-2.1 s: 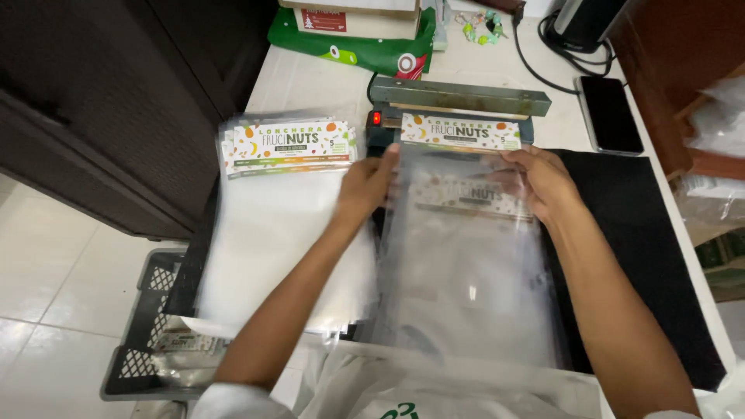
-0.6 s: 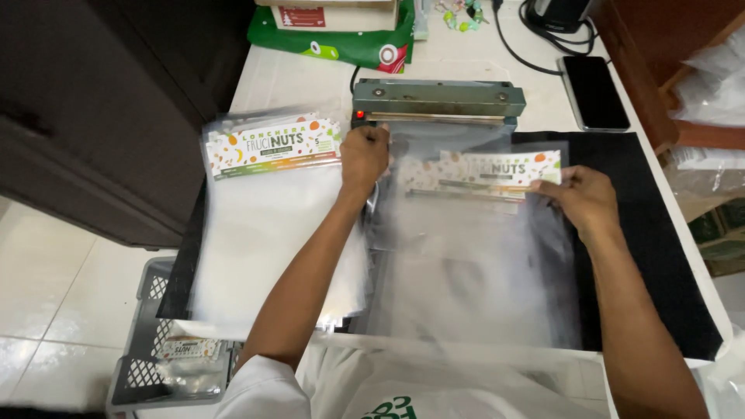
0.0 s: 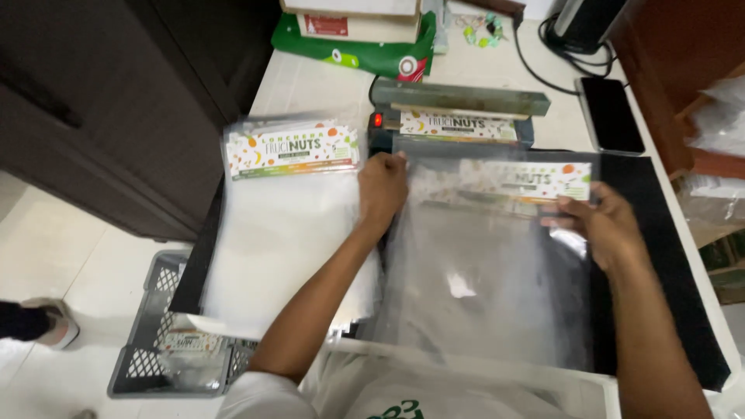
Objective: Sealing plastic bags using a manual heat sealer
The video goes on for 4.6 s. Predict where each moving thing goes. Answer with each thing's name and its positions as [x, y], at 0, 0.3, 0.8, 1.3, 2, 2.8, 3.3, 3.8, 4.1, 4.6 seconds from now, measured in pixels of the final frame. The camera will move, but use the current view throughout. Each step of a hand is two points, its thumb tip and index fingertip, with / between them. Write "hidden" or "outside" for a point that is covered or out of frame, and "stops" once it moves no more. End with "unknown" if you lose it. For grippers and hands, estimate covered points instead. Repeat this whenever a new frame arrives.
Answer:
clear plastic bag with FruciNuts label: [454, 200] [319, 222] [296, 225] [296, 225] [296, 225] [296, 225] hidden hidden hidden hidden
clear plastic bag with FruciNuts label: [512, 256] [521, 241] [461, 207] [459, 186] [462, 181] [464, 192] [318, 227] [291, 235] stops
clear plastic bag with FruciNuts label: hidden hidden [470, 273] [470, 273] [489, 267] [514, 256] [512, 247] [463, 210] [463, 199] [457, 197]
left hand: [397, 156]/[395, 175] [272, 185]/[265, 191] [406, 160]/[406, 175] [407, 144]/[413, 156] [409, 144]/[413, 154] [408, 157]/[414, 174] [270, 198]/[257, 206] [365, 172]/[352, 182] [405, 148]/[408, 165] [374, 162]/[368, 159]
right hand: [560, 201]/[569, 190] [565, 191]/[567, 176] [501, 147]/[501, 152] [503, 144]/[497, 149] [526, 217]/[558, 208] [565, 193]/[567, 187] [560, 186]/[555, 180] [508, 154]/[506, 155] [511, 146]/[505, 152] [505, 152]/[502, 154]

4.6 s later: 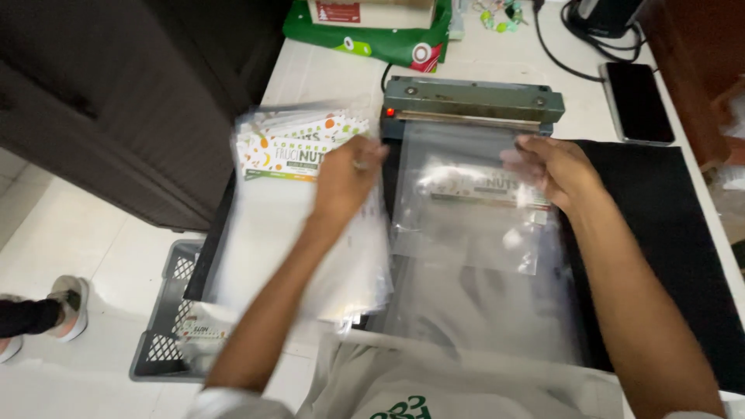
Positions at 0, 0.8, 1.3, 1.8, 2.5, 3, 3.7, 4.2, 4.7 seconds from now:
clear plastic bag with FruciNuts label: [468, 186] [473, 173] [469, 176] [335, 204] [295, 224] stops
clear plastic bag with FruciNuts label: [483, 268] [487, 259] [513, 250] [526, 232] [467, 188] [465, 177] [468, 176] [471, 180] [337, 210]
clear plastic bag with FruciNuts label: hidden hidden hidden hidden [482, 264] [482, 264] [504, 257] [537, 245] [547, 243]
left hand: [383, 151]/[377, 148] [419, 131]/[412, 147] [411, 144]/[416, 148] [296, 180]/[282, 188] [416, 135]/[418, 150] [417, 128]/[419, 136] [415, 126]/[416, 143] [415, 127]/[418, 150] [306, 175]/[304, 179]
right hand: [519, 139]/[516, 141] [525, 195]/[557, 193] [557, 189]/[583, 183] [563, 180]/[571, 166] [515, 135]/[513, 138] [527, 134]/[519, 135] [544, 201]/[574, 186] [577, 187]/[589, 182] [590, 183]/[597, 180]

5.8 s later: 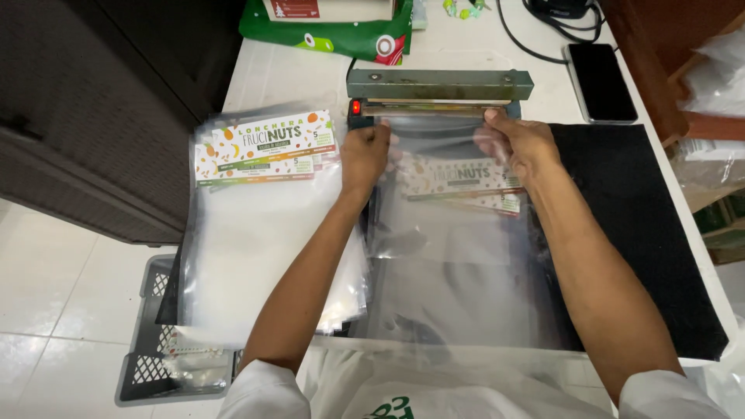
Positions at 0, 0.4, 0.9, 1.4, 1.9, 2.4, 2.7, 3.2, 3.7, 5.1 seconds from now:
clear plastic bag with FruciNuts label: [440, 177] [441, 176] [448, 176] [445, 174] [306, 209] [268, 213] [268, 213] [268, 213] [268, 213] hidden
clear plastic bag with FruciNuts label: [463, 258] [463, 258] [496, 250] [514, 240] [512, 227] [447, 191] [444, 182] [442, 176] [445, 175] [267, 211]
clear plastic bag with FruciNuts label: hidden hidden hidden hidden [461, 262] [461, 262] [461, 262] [461, 262] [469, 254] [449, 194]
left hand: [395, 126]/[399, 155] [393, 124]/[397, 147] [390, 124]/[392, 141] [390, 123]/[395, 144] [260, 181]/[257, 187] [390, 140]/[387, 149] [390, 132]/[393, 140] [388, 134]/[389, 144] [388, 127]/[388, 138] [378, 150]/[366, 157]
right hand: [487, 112]/[487, 126] [524, 150]/[525, 149] [525, 181]/[564, 166] [555, 167]/[562, 169] [553, 161]/[556, 156] [495, 120]/[494, 128] [495, 121]/[493, 128] [528, 173]/[533, 169] [525, 188]/[539, 185] [497, 125]/[497, 129]

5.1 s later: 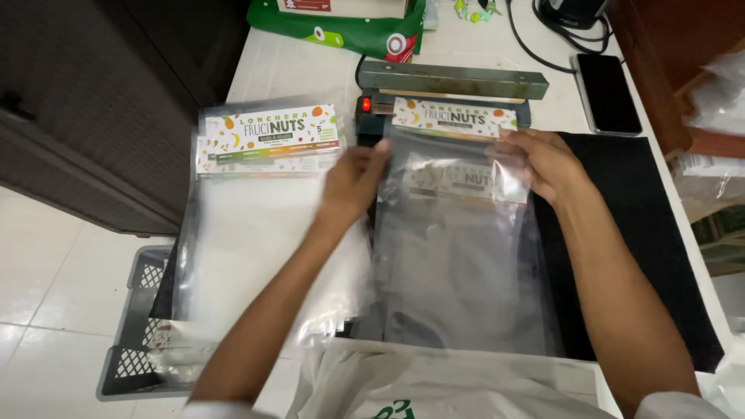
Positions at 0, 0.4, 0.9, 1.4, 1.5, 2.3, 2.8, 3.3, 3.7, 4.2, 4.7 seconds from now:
clear plastic bag with FruciNuts label: [452, 196] [441, 182] [441, 172] [448, 172] [450, 172] [446, 174] [330, 196] [277, 200] stops
clear plastic bag with FruciNuts label: [463, 265] [463, 265] [463, 251] [476, 253] [474, 253] [517, 248] [536, 227] [465, 198] [449, 182] [447, 172] [447, 169]
left hand: [383, 148]/[370, 154] [388, 125]/[394, 136] [406, 143]/[390, 155] [415, 168]/[396, 173] [419, 170]/[397, 172] [385, 135]/[390, 147] [272, 170]/[265, 175] [322, 144]/[319, 149] [399, 131]/[400, 146] [396, 124]/[400, 137] [397, 123]/[399, 139]
right hand: [501, 129]/[500, 133] [499, 119]/[499, 131] [529, 175]/[532, 172] [520, 196]/[543, 181] [519, 202]/[542, 180] [555, 193]/[563, 184] [575, 179]/[581, 178] [510, 137]/[508, 137] [501, 130]/[497, 135] [532, 163]/[535, 159] [536, 197]/[569, 181]

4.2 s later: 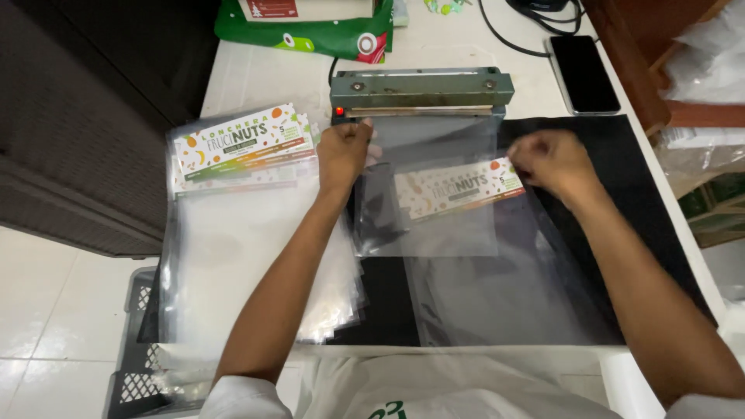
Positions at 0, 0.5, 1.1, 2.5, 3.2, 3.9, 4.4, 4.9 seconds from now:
clear plastic bag with FruciNuts label: [426, 170] [426, 167] [412, 199] [254, 224] [254, 224] [254, 224] hidden hidden
clear plastic bag with FruciNuts label: [480, 256] [488, 249] [547, 227] [421, 173] [429, 166] [402, 196] [259, 221] [259, 221]
clear plastic bag with FruciNuts label: hidden hidden [466, 260] [466, 260] [474, 251] [502, 229] [455, 209] [426, 181]
left hand: [371, 126]/[376, 139] [372, 125]/[376, 141] [358, 156]/[359, 168] [367, 121]/[369, 132] [373, 121]/[374, 133] [344, 156]/[341, 168] [253, 181]/[220, 169] [371, 124]/[374, 135]
right hand: [511, 153]/[514, 149] [520, 187]/[552, 168] [582, 161]/[589, 156] [473, 125]/[470, 129] [492, 197]/[521, 182] [531, 167]/[543, 160] [488, 136]/[494, 130] [473, 118]/[475, 126]

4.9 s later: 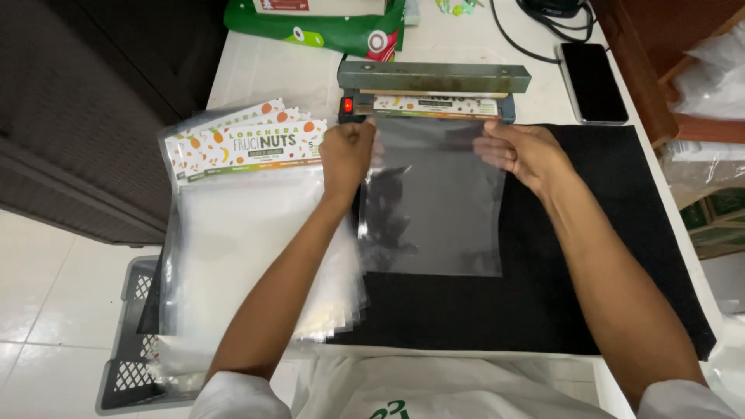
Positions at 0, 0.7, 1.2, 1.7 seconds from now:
clear plastic bag with FruciNuts label: [433, 186] [433, 172] stops
left hand: [378, 124]/[380, 135] [366, 111]/[369, 125] [365, 112]/[369, 126] [361, 108]/[362, 137]
right hand: [482, 123]/[484, 131] [486, 114]/[485, 130] [489, 114]/[486, 130] [485, 108]/[487, 128]

